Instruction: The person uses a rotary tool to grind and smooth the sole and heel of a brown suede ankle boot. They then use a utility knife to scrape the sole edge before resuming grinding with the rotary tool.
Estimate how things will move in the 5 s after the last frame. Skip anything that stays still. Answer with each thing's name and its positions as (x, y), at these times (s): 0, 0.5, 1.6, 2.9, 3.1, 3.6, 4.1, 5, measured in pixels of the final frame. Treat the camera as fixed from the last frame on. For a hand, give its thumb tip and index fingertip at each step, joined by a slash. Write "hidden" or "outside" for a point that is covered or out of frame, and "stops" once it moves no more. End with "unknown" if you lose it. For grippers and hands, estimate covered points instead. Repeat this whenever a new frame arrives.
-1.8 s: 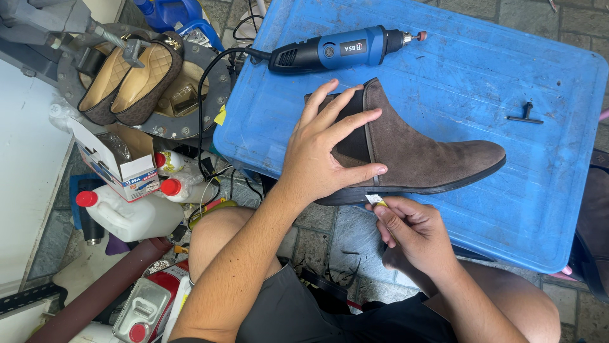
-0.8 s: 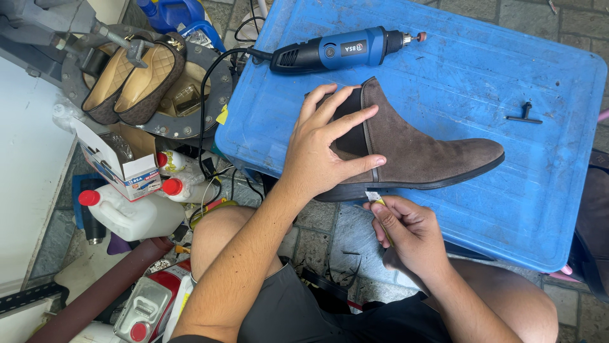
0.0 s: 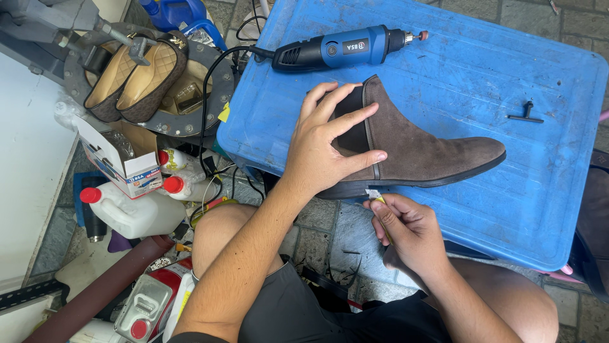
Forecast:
yellow utility knife: (380, 200) (381, 201) (375, 197) (372, 199) (374, 202) (393, 201) hidden hidden
left hand: (384, 161)/(377, 110) (382, 156)/(377, 109) (382, 154)/(375, 109) (377, 150)/(371, 107) (376, 149)/(369, 106) (377, 147)/(370, 105) (378, 149)/(373, 110) (360, 137)/(347, 109)
right hand: (376, 207)/(364, 206) (377, 210)/(365, 209) (372, 203)/(360, 202) (369, 206)/(357, 204) (370, 207)/(358, 205) (390, 205)/(381, 201) (365, 202)/(369, 196) (452, 193)/(455, 185)

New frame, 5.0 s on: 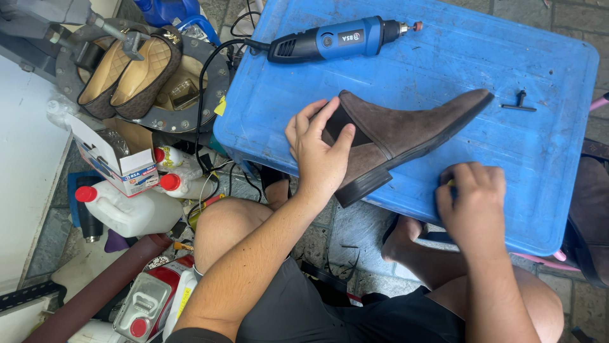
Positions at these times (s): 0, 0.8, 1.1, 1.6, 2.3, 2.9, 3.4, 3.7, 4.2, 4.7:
brown suede ankle boot: (390, 133) (464, 159) (464, 159) (464, 159) (464, 159) (464, 159) (417, 139) (438, 142) (429, 136) (426, 134)
blue and black rotary tool: (338, 41) (325, 45) (408, 131) (530, 233) (528, 241) (523, 244) (465, 248) (432, 251) (415, 246) (413, 241)
left hand: (355, 131)/(342, 104) (330, 72)/(298, 52) (390, 184)/(366, 157) (456, 283)/(452, 225) (435, 271)/(448, 240) (453, 280)/(449, 248) (377, 137)/(324, 103) (387, 106)/(350, 66) (363, 111)/(335, 81) (378, 138)/(369, 97)
right hand: (445, 186)/(448, 178) (433, 193)/(445, 173) (469, 228)/(457, 173) (542, 220)/(513, 195) (539, 227)/(514, 203) (527, 228)/(512, 205) (427, 254)/(458, 209) (400, 256)/(425, 218) (387, 253)/(413, 220) (384, 250)/(406, 219)

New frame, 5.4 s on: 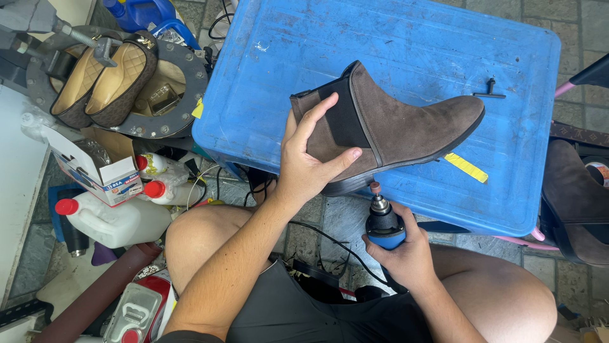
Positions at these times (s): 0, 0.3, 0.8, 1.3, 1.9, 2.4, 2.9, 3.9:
left hand: (359, 153)/(335, 98) (359, 153)/(334, 97) (362, 165)/(335, 102) stops
right hand: (364, 242)/(381, 207) (363, 242)/(380, 207) (372, 242)/(389, 208) (374, 242)/(390, 205) (373, 243)/(387, 207) (370, 244)/(383, 208) (370, 244)/(383, 207) (376, 247)/(388, 209)

